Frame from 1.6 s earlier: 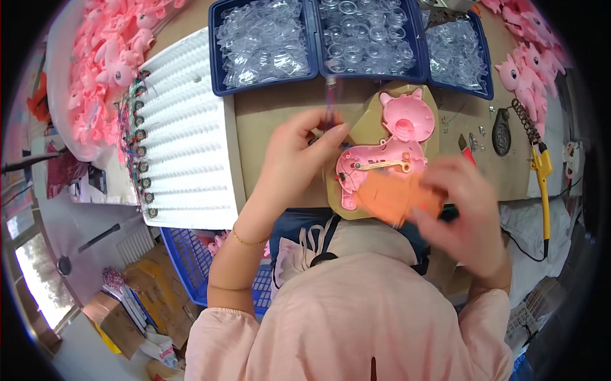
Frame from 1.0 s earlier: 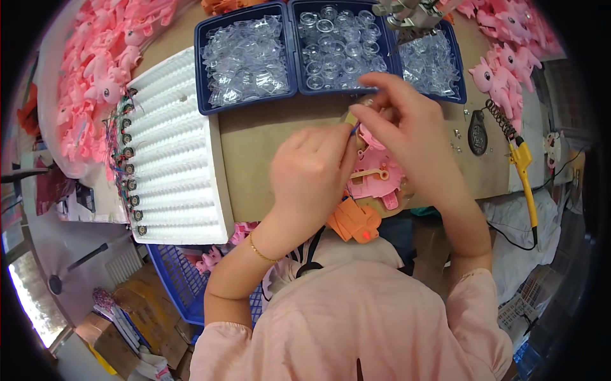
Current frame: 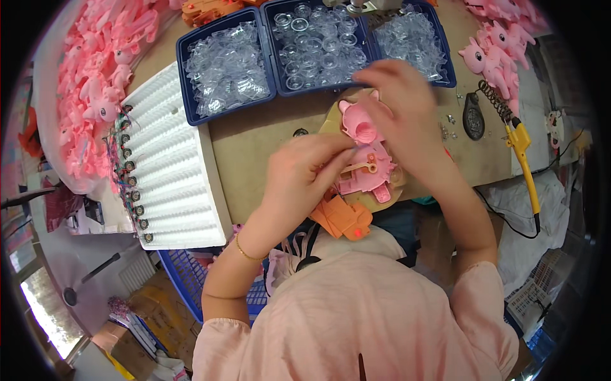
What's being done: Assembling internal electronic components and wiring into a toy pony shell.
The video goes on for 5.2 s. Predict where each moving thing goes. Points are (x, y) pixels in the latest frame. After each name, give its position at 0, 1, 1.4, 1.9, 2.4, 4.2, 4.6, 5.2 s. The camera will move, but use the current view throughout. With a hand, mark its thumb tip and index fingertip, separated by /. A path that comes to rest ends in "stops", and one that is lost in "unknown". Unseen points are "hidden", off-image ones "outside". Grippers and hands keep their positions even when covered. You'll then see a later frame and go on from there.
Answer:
wire harness with speaker and LEDs: (351, 150) (343, 133) (337, 124) (335, 152) (328, 142) (347, 136) (343, 132) (328, 129)
left hand: (355, 161)/(354, 147) (342, 141)/(335, 129) (330, 124)/(334, 122) (353, 147)/(342, 123) (327, 113)/(327, 120) (336, 146)/(333, 133) (334, 145)/(330, 129) (327, 137)/(321, 126)
right hand: (369, 87)/(371, 75) (354, 126)/(354, 116) (351, 127)/(352, 111) (374, 160)/(370, 151) (367, 190)/(358, 178) (357, 177)/(350, 163) (359, 168)/(354, 160) (356, 237)/(365, 193)

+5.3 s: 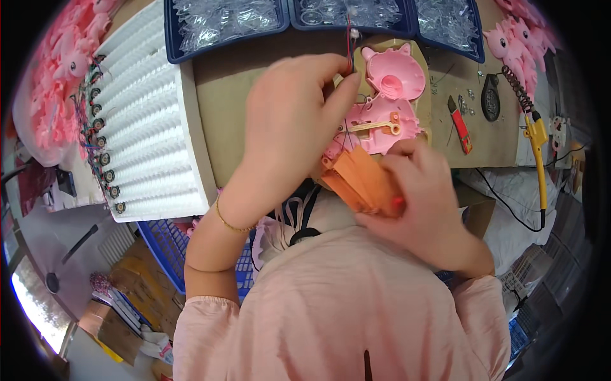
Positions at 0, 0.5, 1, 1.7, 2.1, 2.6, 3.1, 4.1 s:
orange gearbox module: (363, 181) (372, 139) (367, 137) (388, 130) (388, 133) (387, 132) (385, 129) (380, 133)
wire harness with speaker and LEDs: (349, 74) (334, 85) (334, 85) (334, 85) (334, 85) (334, 85) (334, 85) (342, 85)
left hand: (349, 76)/(337, 71) (301, 124)/(289, 97) (312, 175)/(333, 149) (362, 156)/(377, 118) (367, 142)/(370, 116) (371, 157)/(374, 118) (362, 155)/(367, 122) (346, 116)/(331, 100)
right hand: (376, 211)/(388, 157) (403, 155)/(380, 116) (405, 157)/(376, 109) (403, 158)/(406, 112) (408, 151)/(415, 118) (401, 138)/(409, 132) (414, 146)/(423, 105) (376, 77)/(389, 69)

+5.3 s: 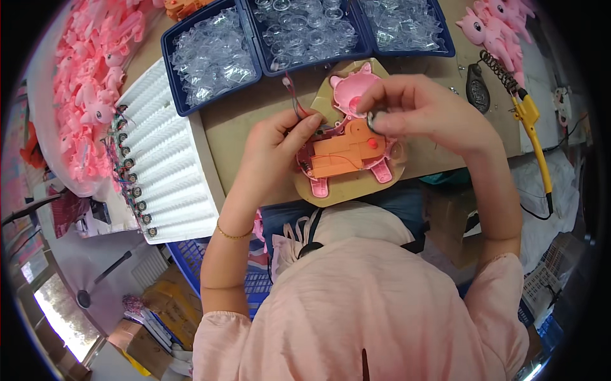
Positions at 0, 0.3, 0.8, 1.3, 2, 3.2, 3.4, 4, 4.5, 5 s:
wire harness with speaker and LEDs: (327, 124) (339, 115) (332, 126) (352, 139) (341, 126) (346, 146) stops
left hand: (317, 120)/(322, 122) (328, 129)/(325, 123) (321, 139)/(320, 131) (336, 158)/(342, 144) (334, 137)/(333, 138) (335, 176)/(341, 158) (339, 181)/(351, 161) (349, 193)/(362, 164) (356, 195)/(360, 174) (362, 195)/(361, 177)
right hand: (373, 119)/(360, 114) (378, 104)/(375, 80) (376, 107)/(367, 92) (369, 111)/(361, 100) (355, 198)/(346, 189) (420, 149)/(419, 142) (411, 179)/(410, 175) (399, 146)/(400, 138) stops

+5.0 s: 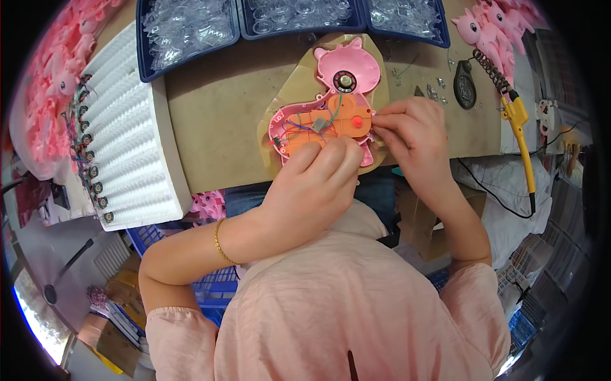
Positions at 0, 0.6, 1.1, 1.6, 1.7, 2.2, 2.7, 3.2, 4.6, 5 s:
pink pony shell half with blue linkage: hidden hidden hidden hidden hidden hidden hidden outside (203, 93) (201, 89)
pink pony shell half: (67, 77) (67, 77) (67, 77) (67, 77) (59, 84) outside outside hidden hidden hidden
left hand: (337, 180)/(337, 160) (339, 182)/(341, 159) (337, 187)/(348, 160) (73, 38)/(67, 52) (50, 80)/(47, 92) unknown
right hand: (380, 130)/(380, 122) (388, 132)/(390, 122) (306, 92)/(301, 75) (297, 22)/(294, 8) (267, 31)/(267, 19) (288, 33)/(285, 19) (280, 37)/(281, 22) (280, 27)/(279, 9) (397, 149)/(394, 130) (365, 183)/(351, 183)

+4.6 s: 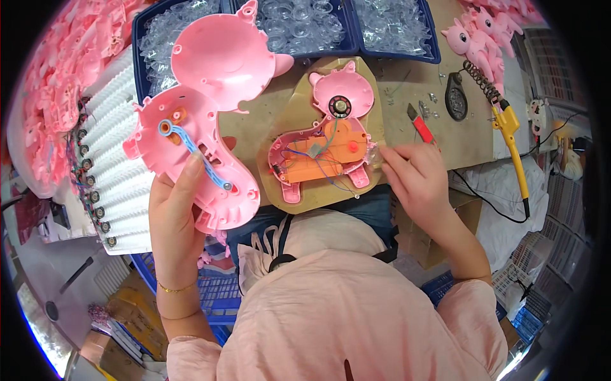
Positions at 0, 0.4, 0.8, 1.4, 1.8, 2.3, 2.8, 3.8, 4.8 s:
pink pony shell half with blue linkage: (202, 124) (201, 123) (276, 124) (293, 137) (294, 137) (321, 124) (364, 128) (365, 131) (322, 140)
left hand: (194, 158)/(206, 132) (202, 164)/(211, 131) (277, 164)/(266, 136) (303, 179)/(286, 150) (303, 180)/(287, 153) (287, 183)/(295, 147) (306, 181)/(307, 157) (330, 192)/(332, 159) (273, 184)/(271, 160)
right hand: (391, 168)/(387, 150) (361, 203)/(348, 204) (345, 198)/(339, 188) (318, 176)/(316, 162) (319, 173)/(324, 164) (447, 130)/(435, 116) (367, 168)/(331, 127) (358, 161)/(347, 118) (351, 177)/(301, 135)

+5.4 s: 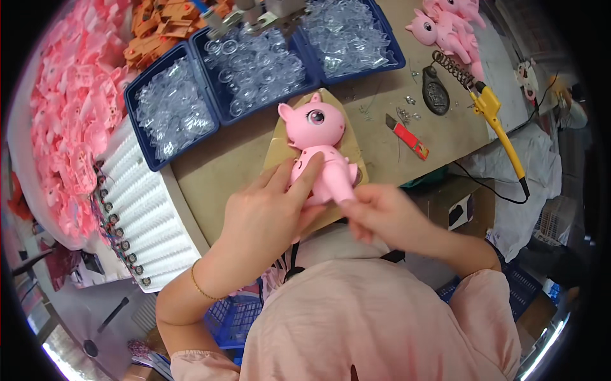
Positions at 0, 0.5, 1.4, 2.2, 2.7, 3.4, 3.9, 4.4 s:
pink pony shell half with blue linkage: (318, 152) (320, 160) (328, 150) (330, 156) (337, 156) (327, 154) (328, 156) (318, 160)
pneumatic screwdriver with blue hose: (267, 13) (267, 13) outside (358, 5) (474, 16) (407, 46) (478, 157) hidden
left hand: (315, 211)/(323, 158) (319, 205)/(318, 158) (339, 179)/(319, 131) (341, 172)/(320, 128) (332, 170)/(328, 127) (318, 167)/(318, 128) (308, 160)/(315, 124) (250, 96)/(256, 81)
right hand: (342, 205)/(343, 220) (298, 113)/(294, 99) unknown

